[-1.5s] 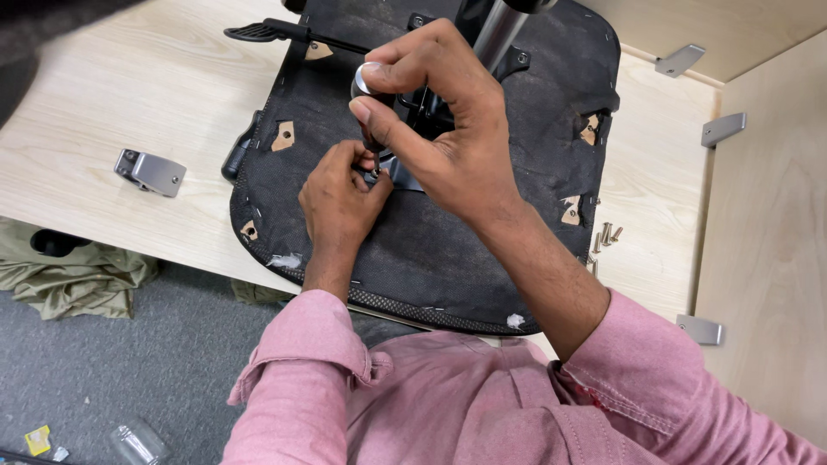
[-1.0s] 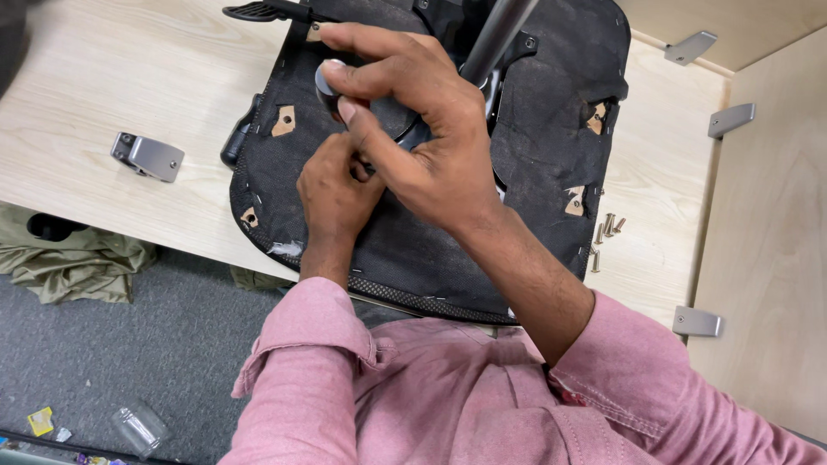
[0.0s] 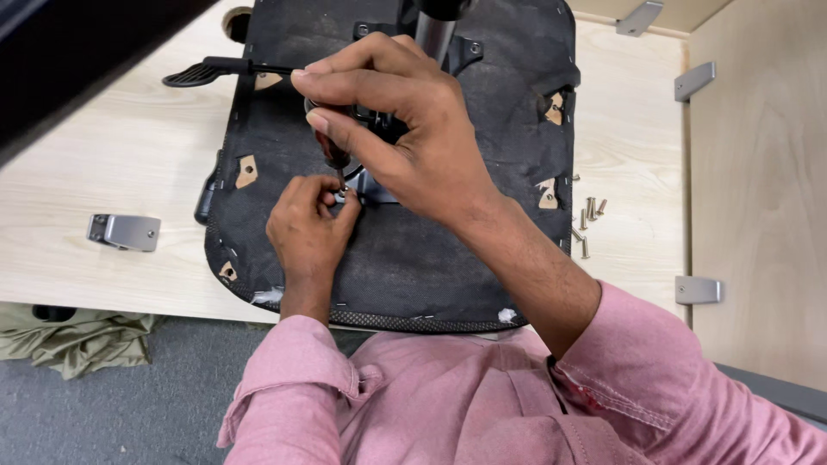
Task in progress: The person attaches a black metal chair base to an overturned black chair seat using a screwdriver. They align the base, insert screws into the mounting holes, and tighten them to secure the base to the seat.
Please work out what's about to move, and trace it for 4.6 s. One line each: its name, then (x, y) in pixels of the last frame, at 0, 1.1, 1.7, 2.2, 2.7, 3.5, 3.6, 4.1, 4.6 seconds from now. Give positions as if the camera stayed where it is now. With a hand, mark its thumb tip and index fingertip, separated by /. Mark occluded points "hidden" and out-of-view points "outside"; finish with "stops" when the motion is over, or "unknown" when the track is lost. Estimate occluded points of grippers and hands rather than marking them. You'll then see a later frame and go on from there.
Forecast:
screwdriver with red and black handle and silver cap: (332, 145) (347, 146) (319, 162) (313, 165) (316, 160) (312, 153) (313, 152) (305, 166) (303, 156)
right hand: (322, 111)/(307, 79) (347, 122)/(334, 83) (303, 147)/(294, 100) (300, 148)/(294, 114) (306, 138)/(295, 112) (314, 134)/(297, 105) (315, 131)/(298, 104) (295, 158)/(283, 134) (303, 145)/(284, 115)

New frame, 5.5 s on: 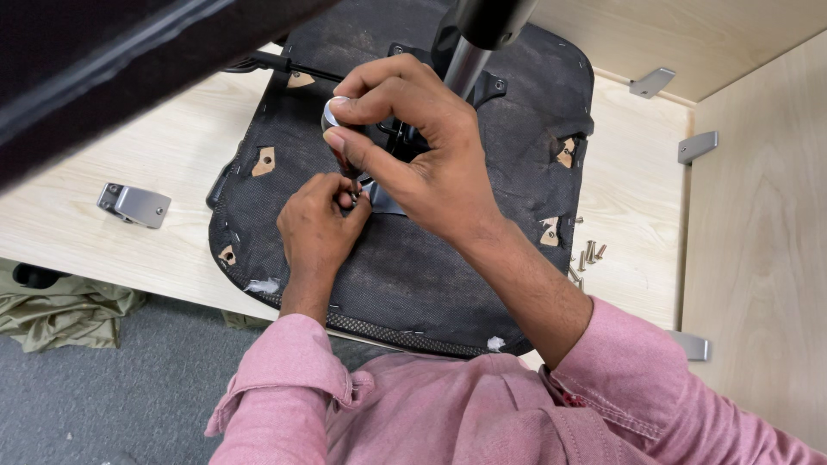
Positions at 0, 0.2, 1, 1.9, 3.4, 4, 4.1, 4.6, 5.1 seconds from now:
right hand: (337, 137)/(340, 119) (343, 133)/(351, 120) (339, 141)/(335, 122) (336, 147)/(342, 131) (329, 145)/(327, 107) (329, 144)/(342, 120) (344, 134)/(349, 115) (361, 122)/(371, 113) (361, 127)/(362, 110)

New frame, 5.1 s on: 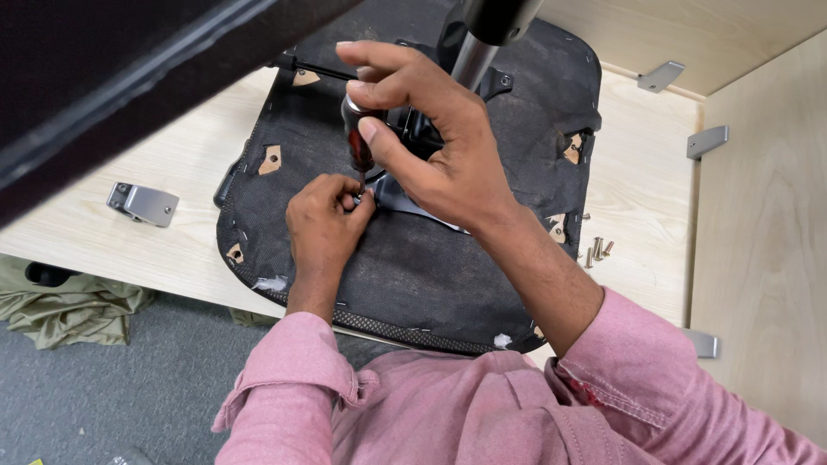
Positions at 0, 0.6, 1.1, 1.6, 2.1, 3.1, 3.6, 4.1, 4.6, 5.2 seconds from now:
screwdriver with red and black handle and silver cap: (360, 145) (358, 150) (363, 146) (357, 147) (372, 138) (359, 152) (366, 147) (352, 151) (345, 156) (362, 150)
right hand: (363, 126)/(364, 108) (357, 131)/(355, 115) (367, 121)/(361, 101) (358, 119)/(353, 102) (386, 110)/(378, 93) (346, 138)/(341, 116) (354, 129)/(350, 100) (359, 136)/(336, 103) (346, 144)/(325, 114) (353, 142)/(349, 104)

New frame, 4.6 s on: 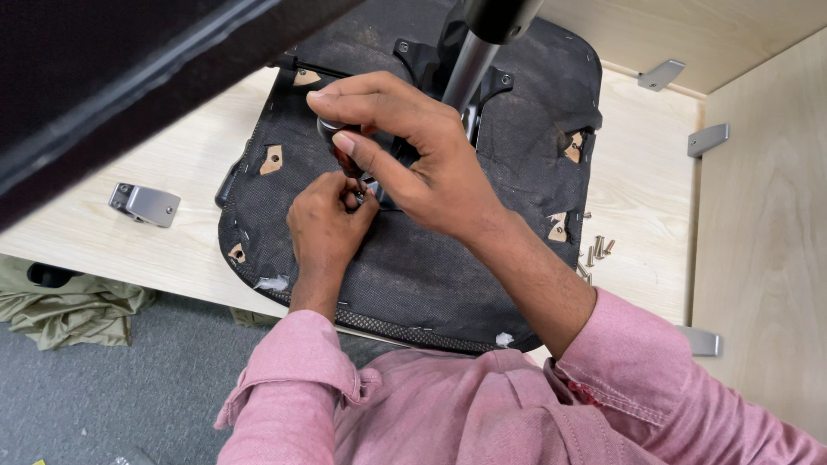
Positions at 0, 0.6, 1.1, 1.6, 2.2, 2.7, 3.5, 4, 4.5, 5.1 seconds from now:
screwdriver with red and black handle and silver cap: (345, 155) (362, 149) (360, 152) (362, 149) (356, 150) (365, 150) (363, 138) (359, 145) (364, 152) (359, 147)
right hand: (346, 143)/(325, 113) (353, 141)/(348, 103) (343, 136)/(353, 120) (343, 129)/(339, 94) (341, 139)/(318, 97) (351, 136)/(337, 92) (363, 120)/(339, 72) (351, 136)/(334, 81) (355, 137)/(334, 95) (353, 135)/(335, 96)

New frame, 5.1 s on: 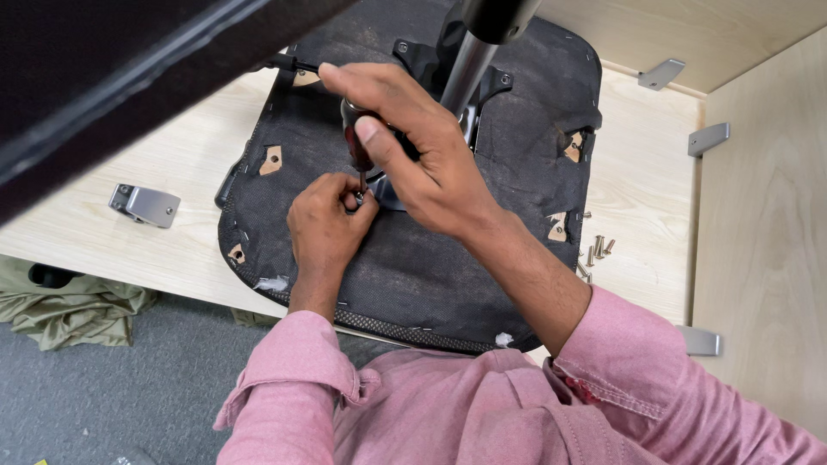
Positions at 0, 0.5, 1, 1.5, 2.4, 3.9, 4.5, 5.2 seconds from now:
right hand: (353, 134)/(335, 95) (336, 142)/(316, 85) (333, 139)/(323, 94) (353, 123)/(342, 85) (362, 128)/(338, 92) (371, 139)/(358, 120) (363, 145)/(350, 111) (350, 149)/(349, 92)

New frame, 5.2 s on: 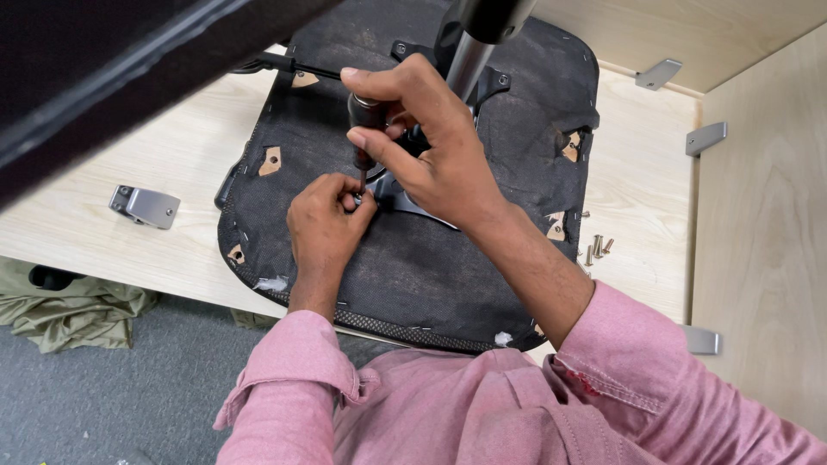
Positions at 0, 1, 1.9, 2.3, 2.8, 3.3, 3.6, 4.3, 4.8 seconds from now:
screwdriver with red and black handle and silver cap: (366, 138) (337, 159) (365, 125) (377, 132) (343, 128) (319, 120) (352, 129) (382, 133) (366, 111)
left hand: (368, 198)/(356, 197) (369, 197)/(348, 201) (410, 109)/(366, 93) (393, 125)/(381, 77) (360, 57)/(370, 119) (308, 46)/(341, 95) (317, 51)/(364, 121) (447, 116)/(390, 93) (401, 80)/(366, 49)
right hand: (349, 149)/(348, 93) (333, 180)/(324, 109) (360, 172)/(367, 139) (371, 192)/(378, 178) (359, 195)/(367, 186) (359, 198)/(369, 186) (358, 198)/(371, 180) (357, 194)/(371, 175) (359, 198)/(369, 184)

